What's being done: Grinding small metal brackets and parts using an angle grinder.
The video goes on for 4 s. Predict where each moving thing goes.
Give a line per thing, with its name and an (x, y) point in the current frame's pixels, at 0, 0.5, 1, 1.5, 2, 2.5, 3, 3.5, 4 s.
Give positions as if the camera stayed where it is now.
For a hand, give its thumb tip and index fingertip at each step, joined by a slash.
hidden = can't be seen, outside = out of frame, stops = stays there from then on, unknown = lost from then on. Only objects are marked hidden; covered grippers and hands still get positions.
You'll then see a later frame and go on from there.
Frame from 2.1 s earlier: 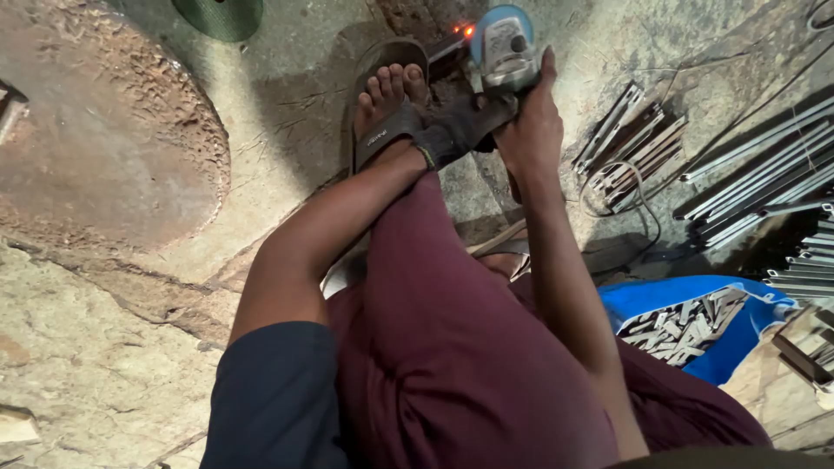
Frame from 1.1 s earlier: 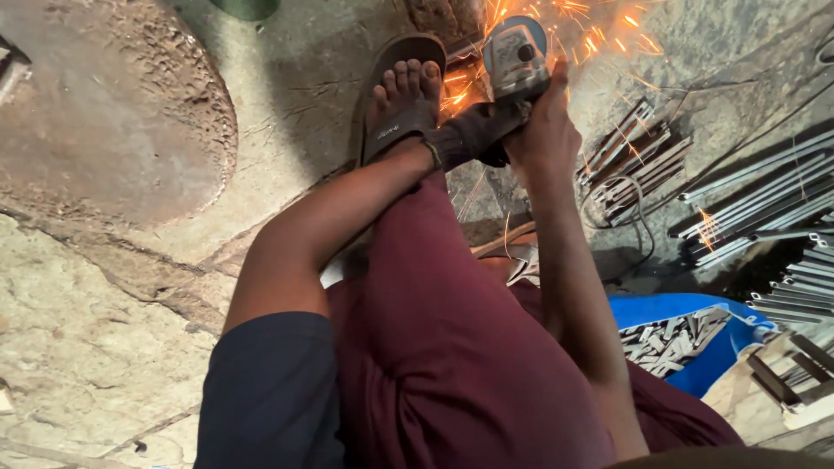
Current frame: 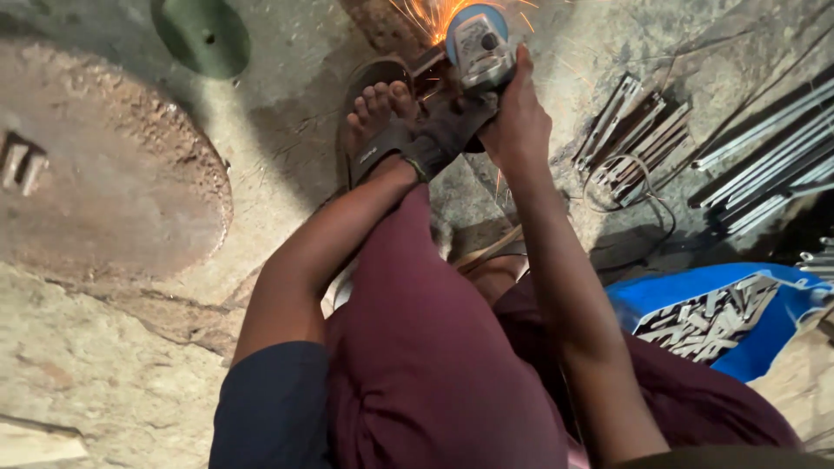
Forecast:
angle grinder with blue disc: (487, 76) (495, 78) (501, 78) (513, 89) (501, 75) (495, 71) (490, 74) (488, 68) (495, 71)
left hand: (493, 102)/(488, 96) (493, 105)/(484, 122) (500, 105)/(482, 126) (512, 115)/(494, 142) (497, 121)/(499, 112) (500, 100)/(500, 102) (496, 104)/(492, 93) (496, 97)/(493, 93) (498, 104)/(497, 107)
right hand: (469, 109)/(530, 44) (472, 100)/(542, 49) (473, 96)/(539, 54) (484, 107)/(554, 70) (472, 101)/(538, 49) (468, 97)/(531, 39) stops

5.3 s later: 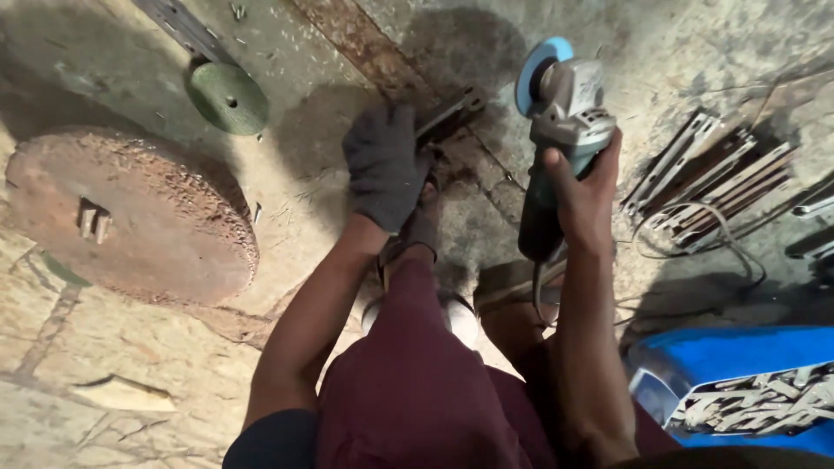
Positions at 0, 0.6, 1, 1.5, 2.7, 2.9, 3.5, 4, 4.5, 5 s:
angle grinder with blue disc: (566, 151) (557, 169) (526, 182) (513, 164) (504, 162) (502, 165) (518, 164) (539, 164) (521, 157) (519, 144)
rusty metal channel bracket with holes: (438, 124) (417, 116) (426, 121) (429, 123) (411, 123) (412, 123) (419, 119) (404, 114) (410, 110) (416, 113)
left hand: (431, 144)/(409, 97) (409, 133)/(405, 109) (428, 137)/(419, 137) (431, 140)/(419, 129) (423, 146)/(412, 140) (431, 141)/(418, 126) (427, 140)/(425, 130) (405, 141)/(378, 118) (399, 132)/(385, 130) (402, 137)/(385, 140)
right hand: (546, 153)/(593, 115) (545, 163)/(595, 129) (512, 185)/(535, 134) (505, 154)/(518, 130) (496, 154)/(516, 140) (492, 166)/(521, 138) (504, 160)/(522, 144) (530, 158)/(542, 141) (491, 167)/(538, 115) (490, 157)/(547, 98)

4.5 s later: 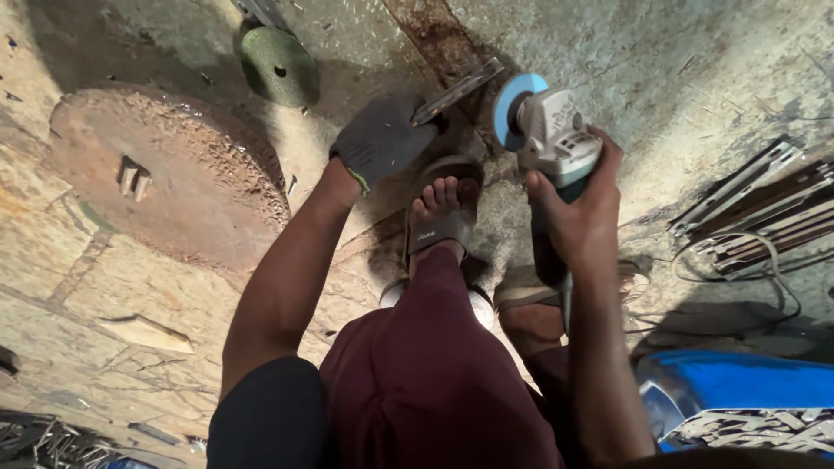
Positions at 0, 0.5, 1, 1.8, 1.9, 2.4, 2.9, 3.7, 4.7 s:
angle grinder with blue disc: (564, 172) (565, 157) (570, 150) (577, 157) (572, 155) (558, 166) (558, 170) (581, 176) (564, 161)
rusty metal channel bracket with holes: (451, 95) (455, 98) (447, 107) (458, 100) (459, 98) (451, 103) (448, 103) (428, 90) (455, 92)
left hand: (436, 125)/(421, 119) (438, 130)/(420, 129) (440, 138)/(433, 129) (439, 135)/(423, 126) (440, 133)/(422, 124) (444, 130)/(427, 123) (437, 132)/(422, 129) (412, 127)/(396, 115) (441, 129)/(428, 120)
right hand: (530, 178)/(591, 127) (530, 166)/(605, 110) (566, 140)/(582, 114) (562, 162)/(607, 113) (551, 168)/(611, 110) (533, 176)/(591, 114) (532, 174)/(588, 118) (569, 173)/(598, 125) (543, 167)/(596, 115)

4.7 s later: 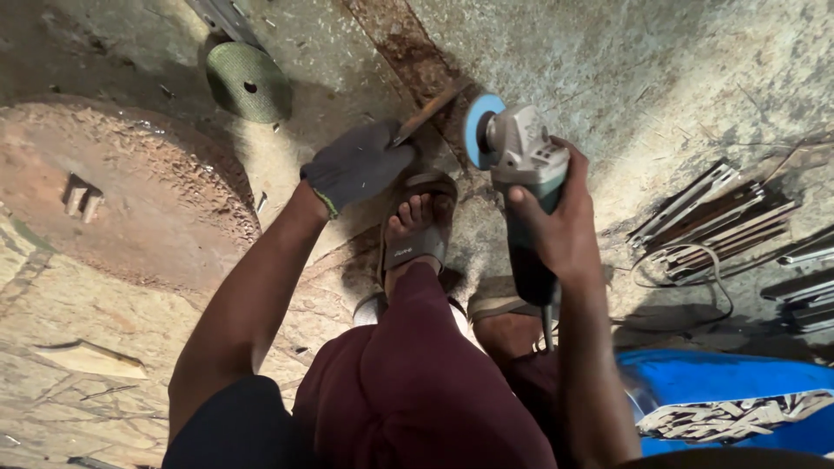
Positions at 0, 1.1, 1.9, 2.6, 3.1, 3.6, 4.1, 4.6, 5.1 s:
angle grinder with blue disc: (529, 185) (525, 174) (543, 167) (524, 175) (524, 187) (542, 155) (540, 212) (557, 181) (529, 157)
rusty metal channel bracket with holes: (425, 115) (429, 116) (431, 115) (433, 113) (431, 114) (432, 120) (432, 119) (437, 138) (445, 138)
left hand: (411, 151)/(398, 141) (424, 155)/(402, 138) (424, 151)/(400, 139) (425, 154)/(400, 142) (421, 150)/(404, 138) (427, 151)/(400, 148) (424, 173)/(415, 157) (400, 130)/(424, 160) (420, 153)/(425, 138)
right hand: (511, 190)/(557, 142) (508, 177)/(558, 131) (537, 167)/(558, 135) (509, 181)/(557, 132) (510, 191)/(556, 142) (536, 151)/(547, 130) (522, 215)/(561, 171) (520, 195)/(593, 140) (502, 181)/(577, 112)

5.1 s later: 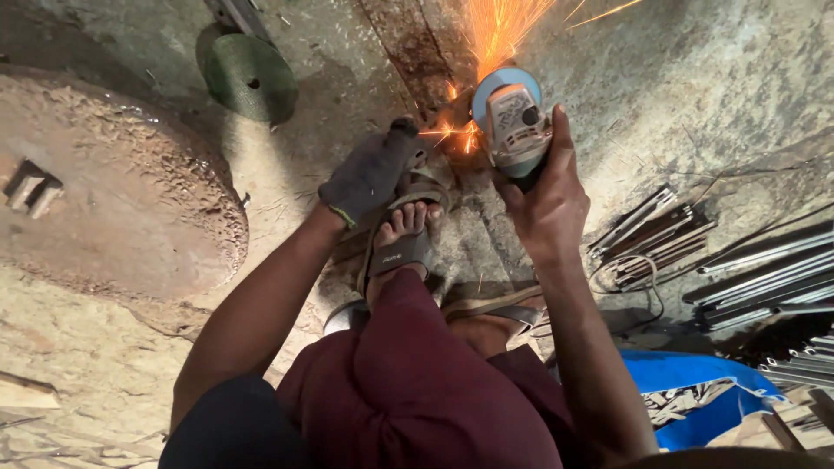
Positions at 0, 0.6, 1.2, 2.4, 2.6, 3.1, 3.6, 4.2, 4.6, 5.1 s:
angle grinder with blue disc: (520, 151) (520, 145) (511, 131) (512, 143) (517, 136) (548, 202) (561, 206) (556, 179) (504, 196) (522, 195)
rusty metal channel bracket with holes: (434, 130) (436, 124) (433, 127) (433, 119) (434, 121) (417, 115) (431, 121) (428, 157) (422, 162) (418, 162)
left hand: (408, 144)/(413, 129) (399, 153)/(403, 129) (404, 126)/(406, 143) (401, 147)/(406, 113) (405, 138)/(406, 124) (394, 137)/(401, 127) (419, 161)/(438, 134) (437, 183)/(432, 175) (436, 186)/(432, 181) (429, 190)/(420, 186)
right hand: (491, 174)/(569, 109) (490, 166)/(581, 105) (485, 156)/(560, 81) (483, 167)/(560, 100) (493, 158)/(568, 93) (528, 196)/(583, 165) (550, 199)/(594, 180) (517, 200)/(583, 140) (474, 222)/(537, 157) (490, 217)/(553, 159)

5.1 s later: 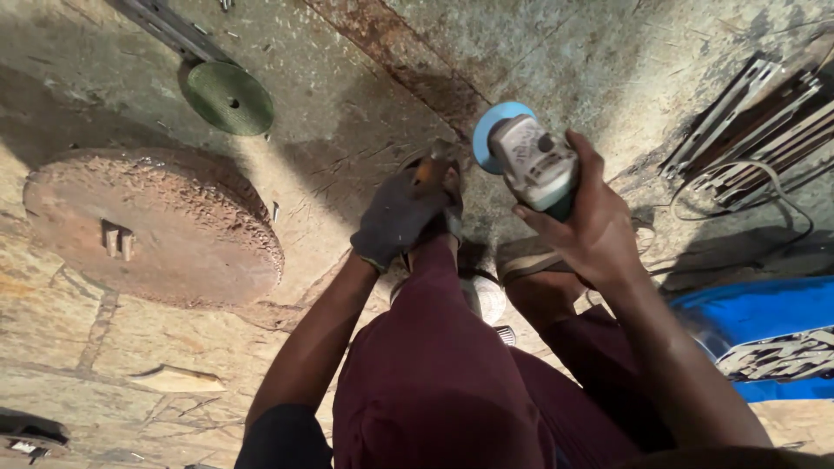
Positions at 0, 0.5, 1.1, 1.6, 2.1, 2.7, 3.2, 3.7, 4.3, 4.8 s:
angle grinder with blue disc: (547, 182) (523, 190) (530, 176) (569, 174) (542, 179) (541, 190) (558, 195) (529, 200) stops
rusty metal channel bracket with holes: (433, 171) (430, 167) (433, 174) (408, 138) (412, 140) (414, 143) (421, 173) (416, 172) stops
left hand: (449, 198)/(443, 193) (446, 196)/(448, 192) (445, 192)/(444, 184) (404, 166)/(385, 138) (422, 163)/(394, 128) (423, 165)/(400, 150) (429, 190)/(411, 161) (408, 175)/(407, 158) stops
right hand: (518, 215)/(575, 133) (503, 224)/(552, 136) (505, 212)/(550, 121) (540, 200)/(592, 122) (521, 200)/(560, 123) (526, 208)/(560, 139) (537, 219)/(569, 137) (510, 235)/(538, 144) stops

